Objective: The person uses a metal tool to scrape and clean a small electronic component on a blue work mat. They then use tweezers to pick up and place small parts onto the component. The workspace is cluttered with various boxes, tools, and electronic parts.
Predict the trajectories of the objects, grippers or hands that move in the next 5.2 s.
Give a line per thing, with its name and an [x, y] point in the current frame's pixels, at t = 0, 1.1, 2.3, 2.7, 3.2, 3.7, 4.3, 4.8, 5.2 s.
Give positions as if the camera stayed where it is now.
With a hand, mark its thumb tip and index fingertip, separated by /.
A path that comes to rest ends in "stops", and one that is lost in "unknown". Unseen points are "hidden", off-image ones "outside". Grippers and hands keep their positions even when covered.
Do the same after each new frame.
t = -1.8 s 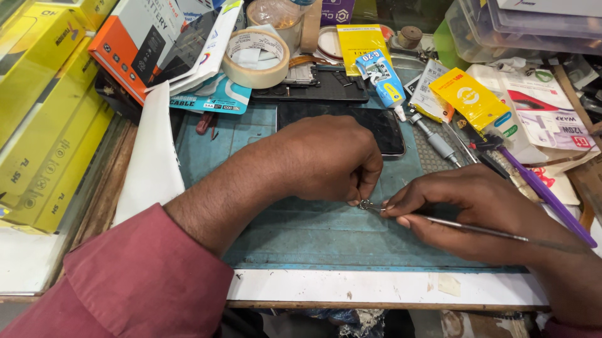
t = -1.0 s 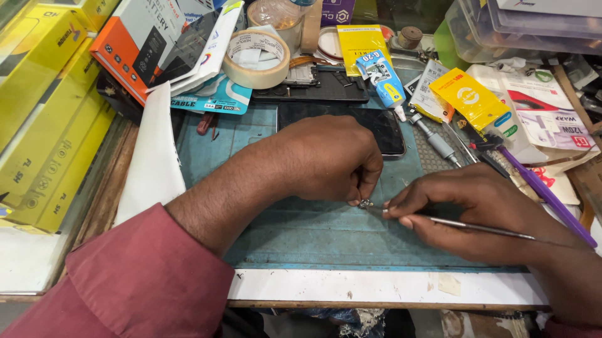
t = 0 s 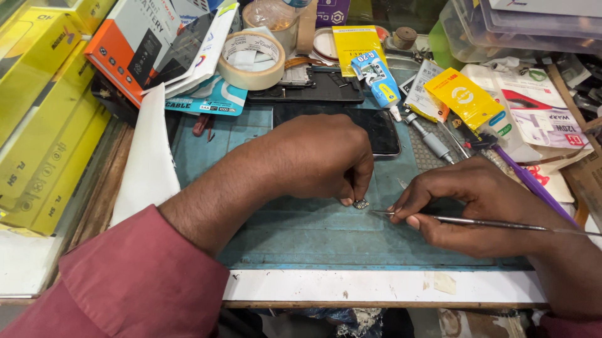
thin metal scraper tool: [485, 223] [497, 202] [469, 221] [479, 219] [471, 227] [473, 220] [476, 221] [483, 224] [485, 223]
small circuit board: [360, 204] [362, 192] [363, 195] [363, 194] [362, 194] [360, 194] [365, 198] [366, 198] [358, 201]
left hand: [345, 204]/[354, 197] [350, 189]/[360, 175] [344, 190]/[353, 187] [345, 195]/[352, 187] [346, 204]/[354, 185] [344, 203]/[351, 183] [350, 203]/[350, 189] [352, 202]/[351, 191] [343, 197]/[365, 190]
right hand: [415, 227]/[412, 223] [431, 190]/[418, 179] [407, 221]/[392, 208] [411, 219]/[395, 208] [404, 224]/[392, 212] [408, 219]/[394, 207] [407, 217]/[393, 205] [411, 223]/[398, 214] [412, 223]/[401, 211]

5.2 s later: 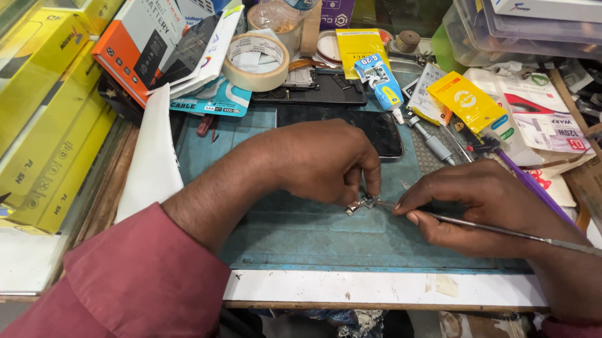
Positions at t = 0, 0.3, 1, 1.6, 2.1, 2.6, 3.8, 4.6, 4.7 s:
thin metal scraper tool: [487, 227] [486, 226] [474, 230] [470, 226] [491, 227] [486, 229] [497, 190] [516, 184] [515, 187]
small circuit board: [361, 204] [364, 201] [368, 202] [368, 203] [368, 202] [369, 189] [373, 205] [388, 195] [388, 197]
left hand: [346, 200]/[368, 192] [345, 219]/[372, 190] [351, 225]/[370, 194] [351, 225]/[371, 194] [350, 225]/[373, 191] [355, 202]/[365, 188] [358, 208]/[358, 200] [377, 199]/[381, 187] [375, 202]/[381, 189]
right hand: [415, 226]/[404, 214] [415, 224]/[403, 211] [407, 224]/[393, 211] [413, 222]/[402, 212] [418, 222]/[409, 213] [416, 219]/[408, 204] [415, 210]/[403, 198] [435, 191]/[424, 189] [434, 196]/[426, 195]

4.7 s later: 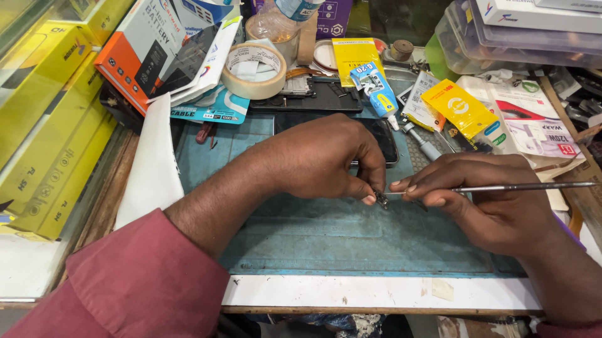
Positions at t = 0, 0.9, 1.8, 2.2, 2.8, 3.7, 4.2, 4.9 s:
thin metal scraper tool: [504, 188] [508, 177] [500, 171] [506, 165] [498, 166] [477, 213] [474, 223] [472, 225]
small circuit board: [382, 200] [395, 192] [389, 196] [394, 191] [384, 206] [368, 211] stops
left hand: [369, 205]/[375, 192] [384, 205]/[386, 191] [379, 202]/[383, 191] [383, 198]/[383, 188] [371, 201]/[378, 200] [341, 203]/[350, 196] [342, 213]/[346, 203] [343, 220]/[366, 200]
right hand: [427, 198]/[419, 197] [448, 186]/[432, 180] [435, 189]/[429, 185] [447, 173]/[437, 172] [437, 180]/[431, 186] [404, 224]/[394, 212] [406, 232]/[394, 219] [402, 234]/[390, 219]

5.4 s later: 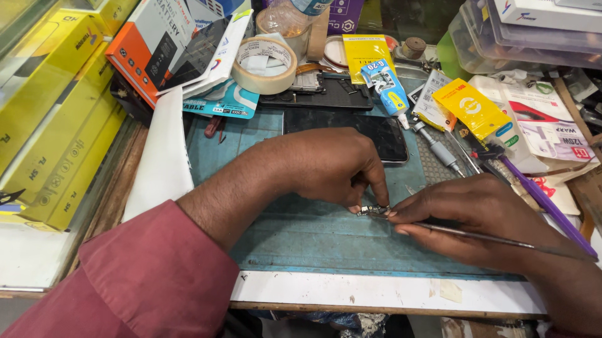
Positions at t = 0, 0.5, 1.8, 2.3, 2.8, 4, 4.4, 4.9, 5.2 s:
thin metal scraper tool: [480, 236] [477, 232] [477, 222] [472, 230] [475, 230] [472, 224] stops
left hand: [353, 211]/[384, 201] [355, 212]/[380, 202] [358, 210]/[377, 202] [352, 208]/[374, 206] stops

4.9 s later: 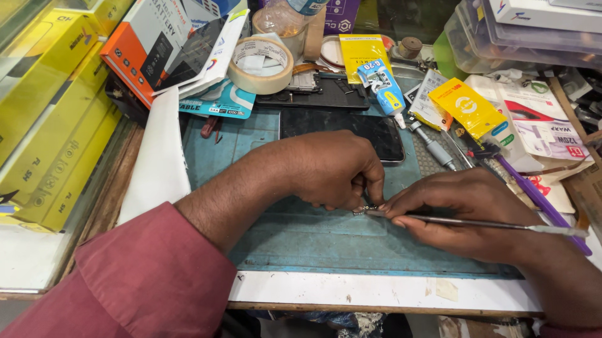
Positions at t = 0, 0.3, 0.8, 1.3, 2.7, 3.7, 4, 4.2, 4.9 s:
thin metal scraper tool: [476, 223] [471, 223] [475, 225] [476, 221] [476, 220] [479, 221] [481, 221] [476, 216] [502, 206]
small circuit board: [364, 210] [363, 210] [364, 210] [364, 211] [368, 211] [368, 209] [368, 209] [371, 211] [377, 211]
right hand: [410, 231]/[397, 214] [405, 233]/[391, 216] [405, 233]/[394, 217] [400, 231]/[389, 214] [407, 228]/[398, 212] [409, 228]/[400, 215] [402, 228]/[393, 214] [398, 223]/[390, 210] [421, 201]/[413, 192]

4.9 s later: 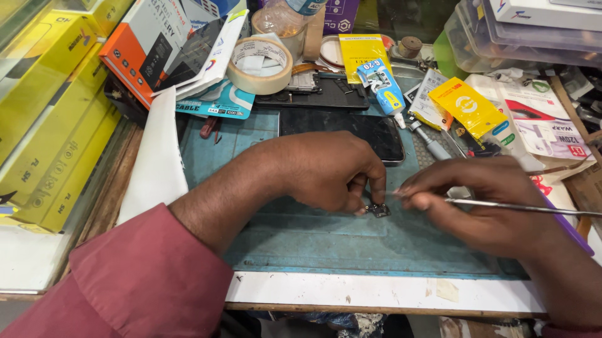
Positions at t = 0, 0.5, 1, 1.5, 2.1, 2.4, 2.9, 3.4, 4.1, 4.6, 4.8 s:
thin metal scraper tool: [502, 206] [503, 199] [501, 202] [486, 212] [490, 222] [490, 225] [483, 215] [481, 219] [475, 212] stops
left hand: [355, 215]/[374, 202] [352, 210]/[357, 208] [355, 194]/[360, 192] [346, 201]/[347, 198] [348, 202]/[353, 196] [354, 197]/[355, 196] [351, 202]/[353, 199] [354, 204]/[354, 201] stops
right hand: [420, 201]/[412, 191] [434, 185]/[430, 175] [425, 191]/[419, 183] [415, 210]/[405, 195] [413, 228]/[405, 217] [412, 231]/[407, 220] [406, 223]/[395, 212] [402, 225]/[389, 217] [406, 216]/[396, 208] [408, 219]/[397, 211] [400, 215]/[389, 206]

